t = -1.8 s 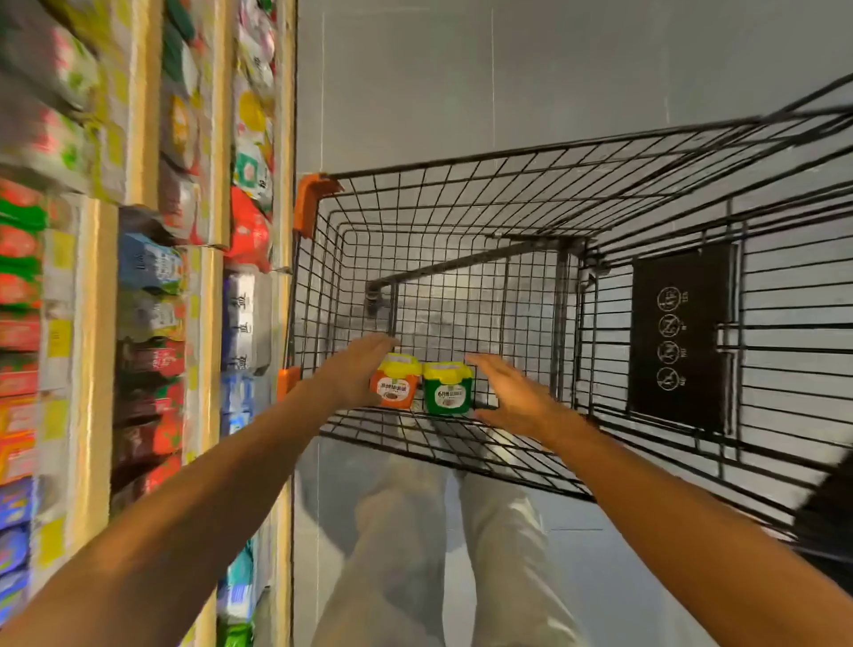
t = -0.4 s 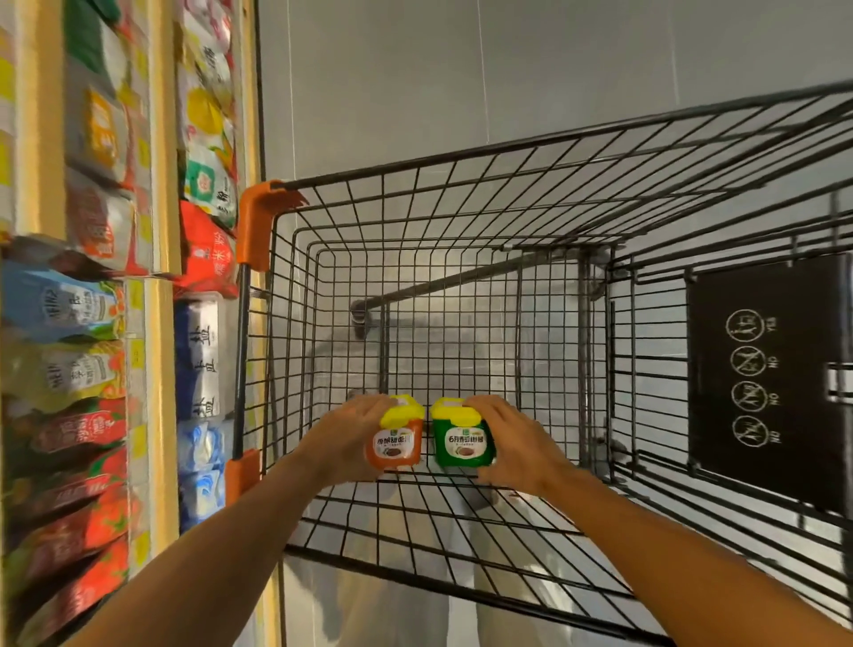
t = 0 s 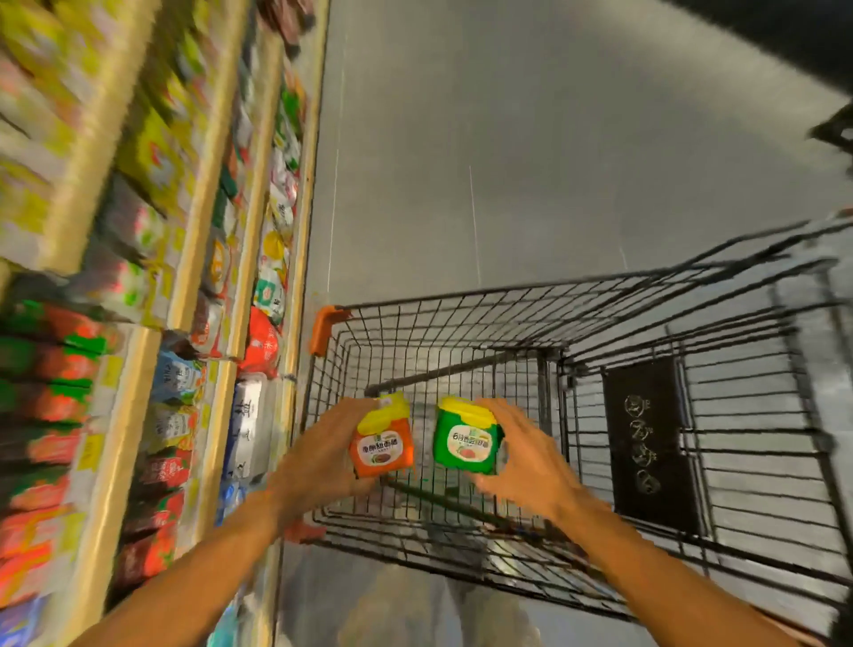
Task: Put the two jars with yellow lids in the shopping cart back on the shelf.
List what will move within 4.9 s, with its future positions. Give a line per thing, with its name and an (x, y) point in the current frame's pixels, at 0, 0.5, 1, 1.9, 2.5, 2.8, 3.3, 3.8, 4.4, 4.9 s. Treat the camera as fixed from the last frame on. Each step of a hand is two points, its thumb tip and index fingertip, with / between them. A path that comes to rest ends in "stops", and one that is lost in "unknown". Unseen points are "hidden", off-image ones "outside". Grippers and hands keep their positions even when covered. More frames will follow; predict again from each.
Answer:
orange tub with yellow lid: (382, 439) (157, 549) hidden hidden hidden hidden hidden hidden hidden hidden
green tub with yellow lid: (468, 438) (607, 483) hidden hidden hidden hidden hidden hidden hidden hidden
left hand: (384, 482)/(387, 402) (225, 632)/(92, 389) unknown
right hand: (474, 475)/(477, 400) (568, 552)/(636, 390) unknown

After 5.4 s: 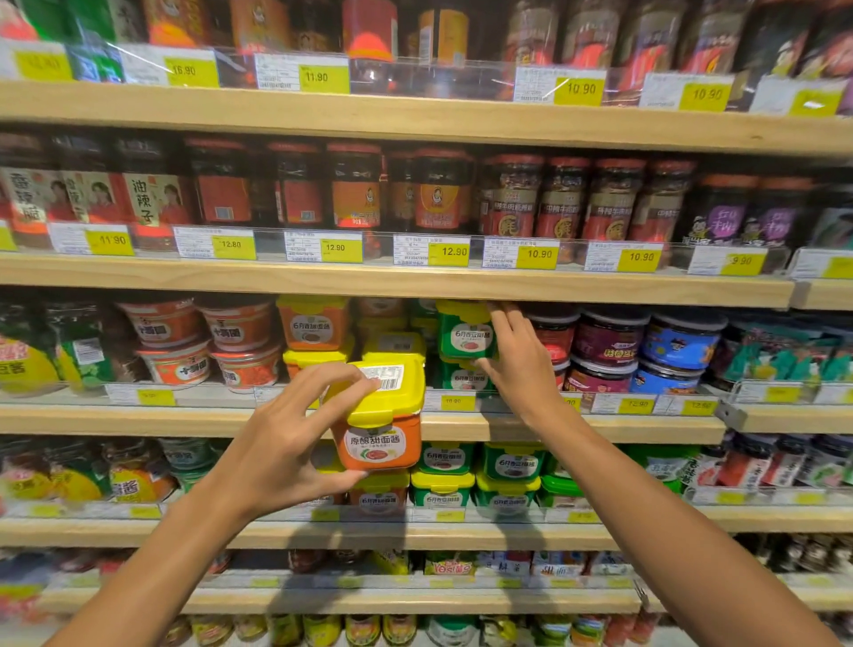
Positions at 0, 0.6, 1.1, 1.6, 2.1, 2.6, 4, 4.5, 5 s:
orange tub with yellow lid: (378, 415) (378, 418) (391, 414) (399, 402) (400, 372) (387, 334) stops
left hand: (367, 468)/(375, 376) (366, 469)/(374, 377) (378, 462)/(387, 374) (394, 450)/(397, 367) (394, 421)/(361, 358) (372, 378)/(353, 318) (348, 245)/(358, 205) (358, 217)/(317, 182) (367, 207)/(325, 216)
right hand: (478, 368)/(490, 315) (473, 349)/(493, 330) (417, 463)/(441, 371) (404, 438)/(427, 362) (401, 400)/(435, 333) (387, 351)/(423, 303) (444, 241)/(448, 207) (435, 207)/(467, 201) (415, 203)/(455, 226)

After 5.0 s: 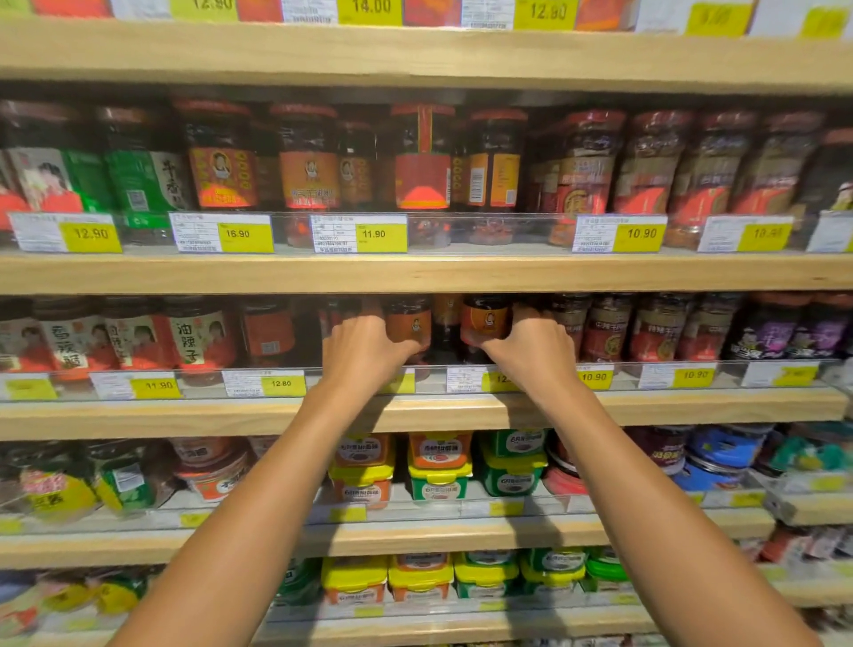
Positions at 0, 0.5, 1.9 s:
left hand: (419, 339)/(381, 359) (360, 354)/(339, 317) (260, 371)/(260, 321)
right hand: (468, 332)/(506, 349) (462, 354)/(505, 320) (312, 352)/(348, 308)

